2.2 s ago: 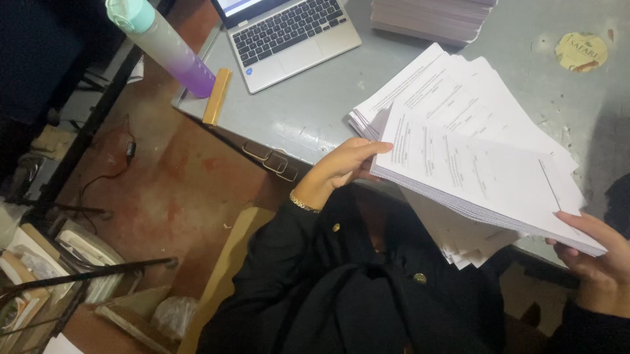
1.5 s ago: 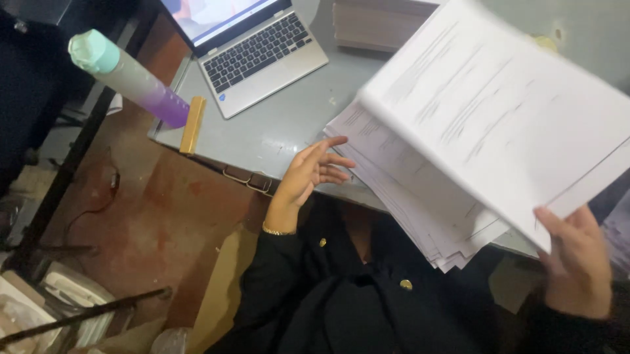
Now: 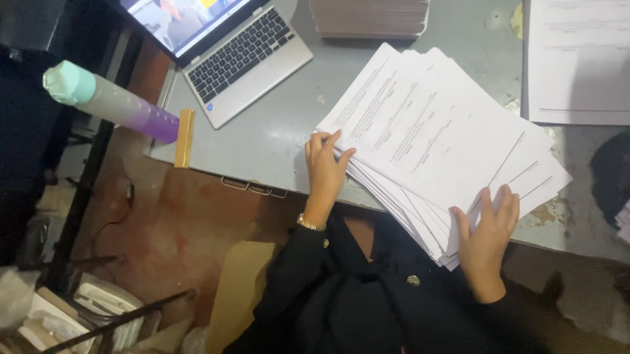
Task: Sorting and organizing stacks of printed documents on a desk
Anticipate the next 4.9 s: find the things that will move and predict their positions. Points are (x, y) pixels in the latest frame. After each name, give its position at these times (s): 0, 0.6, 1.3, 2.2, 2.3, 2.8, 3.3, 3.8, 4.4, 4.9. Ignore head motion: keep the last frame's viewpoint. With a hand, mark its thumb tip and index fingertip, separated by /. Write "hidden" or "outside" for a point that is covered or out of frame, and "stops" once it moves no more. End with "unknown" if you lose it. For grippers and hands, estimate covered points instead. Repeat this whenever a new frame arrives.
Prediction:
fanned pile of printed papers: (438, 157) (438, 157) (438, 157) (425, 173) (413, 177) (353, 146) (325, 111) (298, 226) stops
folded printed sheet: (433, 143) (430, 144) (456, 151) (459, 152) (445, 152) (354, 127) (358, 114) (371, 108) (363, 145) (355, 166)
left hand: (353, 151)/(339, 131) (349, 162)/(339, 150) (340, 168)/(336, 162) (335, 148)/(320, 141) (322, 157)/(313, 153) (274, 164)/(260, 162) (267, 158)/(253, 157) (307, 163)/(291, 156) (290, 170)/(290, 173) (291, 178)/(306, 178)
right hand: (456, 210)/(483, 189) (458, 211)/(488, 189) (494, 205)/(534, 224) (502, 197)/(532, 187) (490, 194)/(527, 181) (410, 128)/(421, 125) (411, 129)/(419, 117) (419, 126)/(425, 118) (471, 193)/(435, 145) (417, 177)/(401, 160)

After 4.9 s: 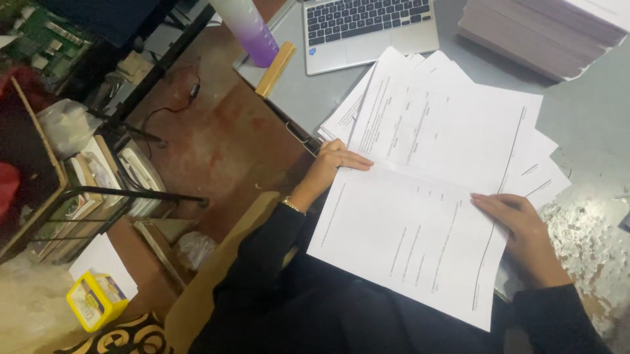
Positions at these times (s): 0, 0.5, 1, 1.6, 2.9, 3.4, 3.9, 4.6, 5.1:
folded printed sheet: (423, 182) (424, 184) (456, 175) (462, 126) (437, 132) (439, 134) (437, 139) (442, 133) (441, 134)
left hand: (355, 160)/(369, 167) (357, 165)/(372, 169) (360, 162)/(359, 156) (364, 158)/(354, 160) (362, 163)/(349, 136) (380, 181)/(399, 173) (387, 185)/(399, 175) (373, 193)/(381, 175) (360, 183)/(367, 171)
right hand: (480, 225)/(474, 200) (489, 224)/(472, 205) (503, 193)/(511, 197) (484, 195)/(517, 197) (479, 187)/(542, 155) (480, 191)/(565, 153) (412, 195)/(407, 178) (438, 215)/(443, 191) (447, 213)/(456, 188)

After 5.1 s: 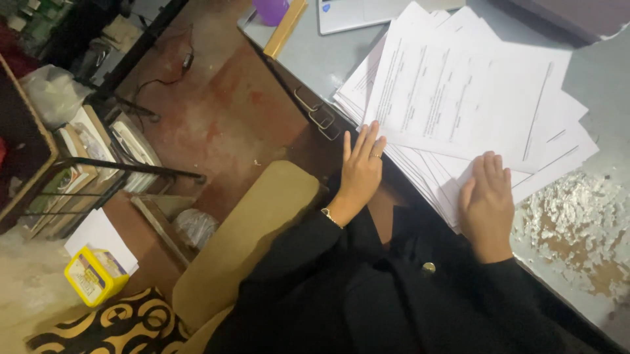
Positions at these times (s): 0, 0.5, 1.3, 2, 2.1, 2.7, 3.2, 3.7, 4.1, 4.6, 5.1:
folded printed sheet: (468, 98) (463, 102) (461, 113) (434, 251) (422, 255) (404, 249) (404, 238) (392, 233) (385, 246) (382, 244) (385, 250)
left hand: (376, 151)/(384, 139) (382, 148)/(377, 140) (392, 152)/(391, 146) (360, 236)/(351, 226) (359, 239)/(349, 236) (382, 286)/(390, 286) (372, 270)/(374, 275) (336, 249)/(339, 252) (312, 227)/(306, 237) (271, 220)/(270, 227) (325, 276)/(337, 276)
right hand: (470, 181)/(479, 156) (515, 191)/(521, 169) (443, 166)/(447, 151) (460, 264)/(452, 260) (455, 261)/(445, 251) (390, 272)/(390, 272) (406, 258)/(401, 256) (438, 252)/(430, 248) (458, 255)/(452, 250) (493, 263)/(493, 255) (413, 263)/(404, 248)

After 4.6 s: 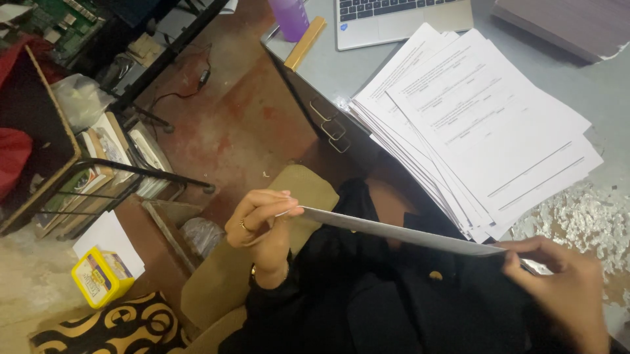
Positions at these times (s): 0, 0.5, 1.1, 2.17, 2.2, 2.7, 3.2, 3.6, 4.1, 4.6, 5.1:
folded printed sheet: (399, 232) (404, 231) (405, 227) (417, 225) (417, 228) (407, 237) (548, 128) (482, 118) (479, 112) hidden hidden
left hand: (296, 199)/(296, 206) (350, 246)/(360, 249) (390, 225)/(393, 233) (302, 193)/(309, 200) (294, 191)/(304, 195) (346, 206)/(357, 215) (384, 162)/(394, 154) (399, 169)/(406, 158) (392, 165)/(399, 150) (394, 170)/(398, 151) (393, 172)/(398, 153)
right hand: (505, 258)/(504, 250) (428, 250)/(419, 236) (422, 245)/(399, 228) (467, 248)/(451, 236) (469, 249)/(455, 237) (463, 273)/(443, 251) (580, 168)/(565, 146) (440, 161)/(448, 147) (457, 165)/(452, 139) (449, 154)/(442, 133) (443, 155)/(437, 125)

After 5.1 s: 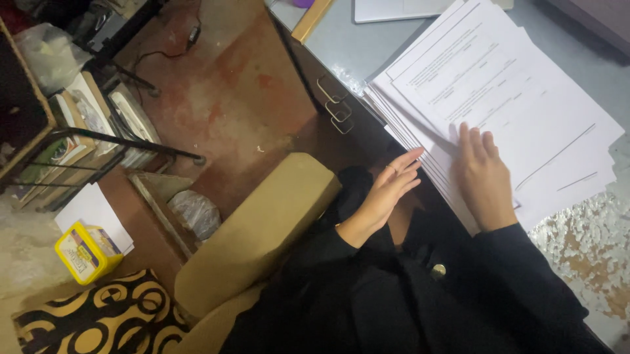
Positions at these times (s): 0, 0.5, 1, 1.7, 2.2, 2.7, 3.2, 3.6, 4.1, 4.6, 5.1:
bundle of printed papers: (502, 103) (539, 69) (530, 114) (506, 109) (506, 106) (508, 109) (498, 136) (455, 201) (462, 210) (478, 319) (543, 168)
left hand: (413, 173)/(418, 152) (407, 168)/(418, 156) (411, 172)/(422, 162) (404, 174)/(410, 157) (402, 177)/(411, 161) (398, 179)/(406, 163) (376, 156)/(414, 165) (383, 187)/(381, 172) (375, 212)/(371, 184) (379, 263)/(390, 264) (411, 133)/(406, 118)
right hand: (466, 158)/(466, 125) (545, 167)/(515, 129) (470, 169)/(485, 164) (456, 167)/(457, 153) (437, 168)/(454, 145) (452, 173)/(468, 155) (507, 203)/(491, 170) (580, 286)/(552, 293) (506, 290)/(511, 269) (503, 310)/(499, 274) outside

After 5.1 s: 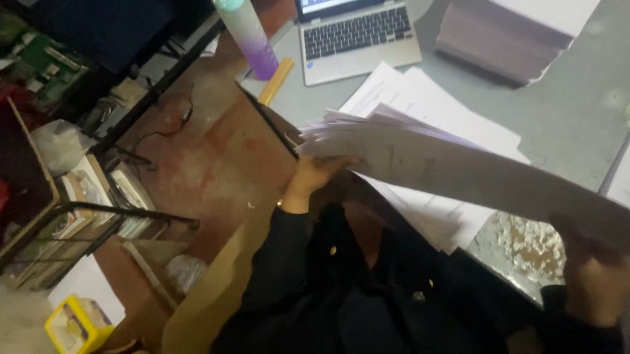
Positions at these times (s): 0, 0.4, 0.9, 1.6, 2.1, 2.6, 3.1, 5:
bundle of printed papers: (463, 172) (473, 167) (482, 163) (466, 179) (449, 182) (440, 199) (440, 211) (608, 184)
left hand: (355, 161)/(348, 150) (375, 159)/(368, 118) (390, 152)/(380, 136) (375, 171)/(375, 163) (363, 171)/(372, 168) (357, 188)/(365, 167) (361, 202)/(361, 189) (356, 191)/(370, 187)
right hand: (556, 217)/(571, 220) (531, 215)/(573, 160) (519, 194)/(539, 176) (502, 228)/(513, 228) (522, 226)/(510, 233) (500, 242)/(492, 232) (489, 245)/(488, 237) unknown

